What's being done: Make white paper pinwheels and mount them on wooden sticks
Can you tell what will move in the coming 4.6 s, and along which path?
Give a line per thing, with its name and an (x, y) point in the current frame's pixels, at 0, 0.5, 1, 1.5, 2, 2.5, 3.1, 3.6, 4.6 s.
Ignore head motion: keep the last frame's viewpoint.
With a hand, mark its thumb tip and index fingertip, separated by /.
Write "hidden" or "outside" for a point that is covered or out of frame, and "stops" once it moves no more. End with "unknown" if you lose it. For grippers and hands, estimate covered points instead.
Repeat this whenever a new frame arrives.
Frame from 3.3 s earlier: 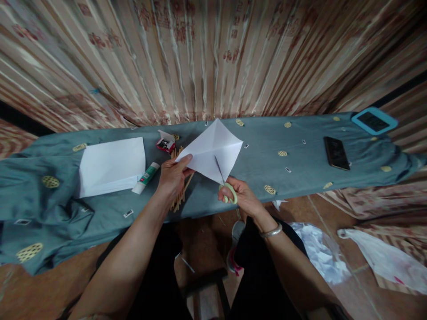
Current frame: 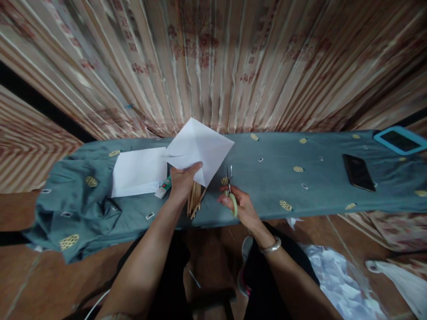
white paper square with diagonal creases: (199, 150) (203, 150) (208, 151) (208, 151) (207, 151) (206, 152) (206, 152) (207, 152) (213, 156)
scissors with light green handles: (230, 189) (220, 198) (220, 198) (220, 198) (220, 197) (220, 197) (220, 197) (222, 197) (224, 195)
left hand: (203, 162)/(197, 161) (208, 162)/(203, 161) (212, 165)/(208, 164) (212, 165)/(208, 164) (212, 165)/(207, 164) (211, 165)/(206, 164) (210, 165)/(206, 165) (210, 165)/(208, 166) (216, 170)/(212, 169)
right hand: (220, 198)/(219, 191) (214, 207)/(210, 204) (214, 205)/(211, 205) (214, 206)/(211, 205) (213, 207)/(211, 205) (212, 208)/(212, 205) (212, 209)/(212, 205) (213, 208)/(214, 205) (216, 206)/(215, 202)

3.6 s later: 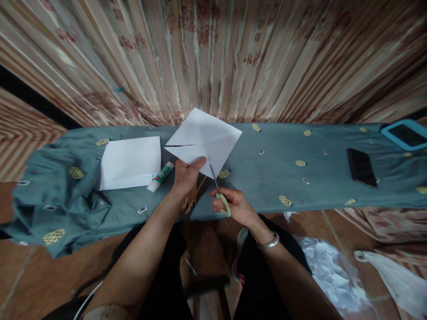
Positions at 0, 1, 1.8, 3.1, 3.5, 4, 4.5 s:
white paper square with diagonal creases: (204, 143) (210, 147) (212, 149) (218, 151) (219, 153) (217, 153) (198, 142)
scissors with light green handles: (219, 192) (221, 190) (222, 190) (225, 188) (225, 189) (226, 189) (235, 201)
left hand: (207, 158)/(204, 158) (213, 163)/(209, 162) (215, 165)/(210, 167) (219, 167)/(212, 162) (219, 168)/(213, 164) (219, 169)/(213, 165) (203, 159)/(199, 156)
right hand: (209, 204)/(210, 200) (211, 202)/(212, 197) (212, 199)/(213, 196) (214, 196)/(215, 195) (215, 196)/(214, 194) (215, 196)/(216, 196) (229, 213)/(229, 210)

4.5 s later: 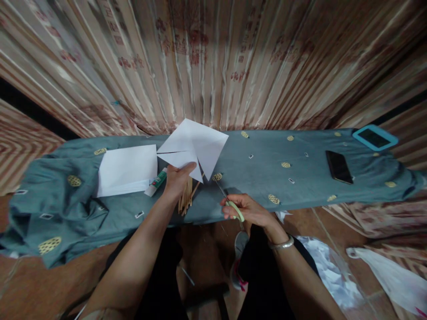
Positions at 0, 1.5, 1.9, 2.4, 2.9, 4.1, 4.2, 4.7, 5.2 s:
white paper square with diagonal creases: (193, 148) (234, 152) (208, 153) (193, 147) (200, 151) (199, 150) (199, 150) (204, 153) (203, 152)
scissors with light green handles: (228, 200) (267, 164) (239, 172) (219, 197) stops
left hand: (198, 163)/(193, 161) (213, 163)/(216, 166) (213, 165)/(203, 156) (198, 160)/(190, 152) (204, 163)/(197, 157) (203, 163)/(197, 157) (203, 163)/(198, 158) (207, 166)/(200, 158) (206, 166)/(199, 158)
right hand: (222, 211)/(223, 210) (252, 162)/(257, 163) (228, 176)/(228, 176) (215, 208)/(209, 203) (214, 206)/(209, 203) (211, 207)/(210, 204) stops

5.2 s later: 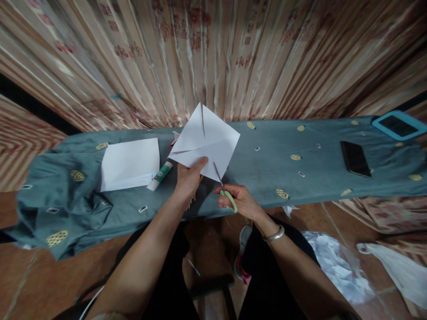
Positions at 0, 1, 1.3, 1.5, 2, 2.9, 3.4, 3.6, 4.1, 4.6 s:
white paper square with diagonal creases: (205, 144) (210, 148) (209, 148) (212, 150) (213, 150) (214, 152) (209, 148) (207, 146) (223, 164) (236, 163)
scissors with light green handles: (223, 189) (225, 187) (225, 187) (226, 186) (226, 185) (228, 186) (228, 186) (228, 188) (274, 165) (273, 166)
left hand: (209, 159)/(201, 150) (213, 162)/(206, 156) (212, 162)/(205, 156) (214, 163)/(207, 158) (215, 164)/(208, 156) (216, 165)/(210, 158) unknown
right hand: (214, 201)/(214, 196) (215, 199)/(216, 194) (216, 199)/(217, 194) (216, 196)/(216, 193) (217, 196)/(217, 194) (216, 196)/(221, 195) (217, 196)/(222, 197) (221, 203)/(223, 200) (257, 175)/(259, 167) (255, 172)/(259, 168)

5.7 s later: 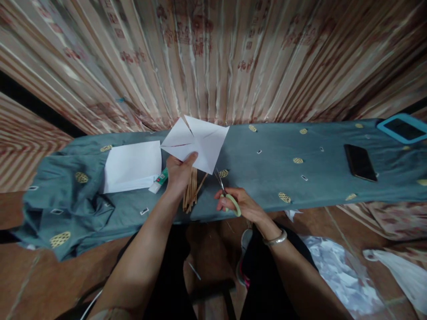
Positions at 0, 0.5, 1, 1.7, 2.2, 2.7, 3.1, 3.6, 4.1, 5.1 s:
white paper square with diagonal creases: (196, 142) (204, 147) (205, 146) (204, 146) (208, 149) (210, 150) (211, 150) (212, 151) (214, 152) (216, 154)
left hand: (198, 153)/(193, 150) (206, 156)/(202, 152) (206, 157)/(203, 154) (205, 156)/(201, 151) (208, 159)/(205, 156) (210, 160)/(206, 158) (211, 160)/(208, 158) (212, 161)/(208, 158) (214, 164)/(210, 161) (216, 166)/(211, 160)

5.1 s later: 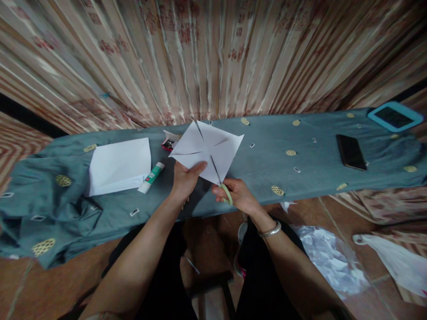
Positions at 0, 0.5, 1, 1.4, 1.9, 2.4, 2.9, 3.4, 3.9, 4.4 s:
white paper square with diagonal creases: (206, 150) (207, 152) (206, 152) (202, 152) (225, 170) (223, 172) (225, 172) (225, 172) (226, 173) (220, 172)
scissors with light green handles: (222, 183) (222, 183) (222, 183) (233, 190) (262, 165) (260, 165) (268, 164) (267, 161) (265, 160) (264, 165)
left hand: (207, 163)/(201, 157) (207, 164)/(201, 158) (208, 164)/(201, 157) (204, 161)/(196, 153) (225, 177)/(220, 169) (199, 180)/(185, 161) (219, 187)/(222, 172) (217, 187)/(215, 172) (201, 171)/(201, 156) (196, 171)/(196, 156)
right hand: (209, 192)/(212, 193) (210, 191)/(213, 194) (211, 191)/(214, 194) (226, 205)/(230, 201) (260, 175)/(270, 166) (261, 171)/(268, 166) (269, 170)/(274, 166) (267, 167)/(274, 164) (266, 167)/(272, 163) (264, 170)/(271, 163)

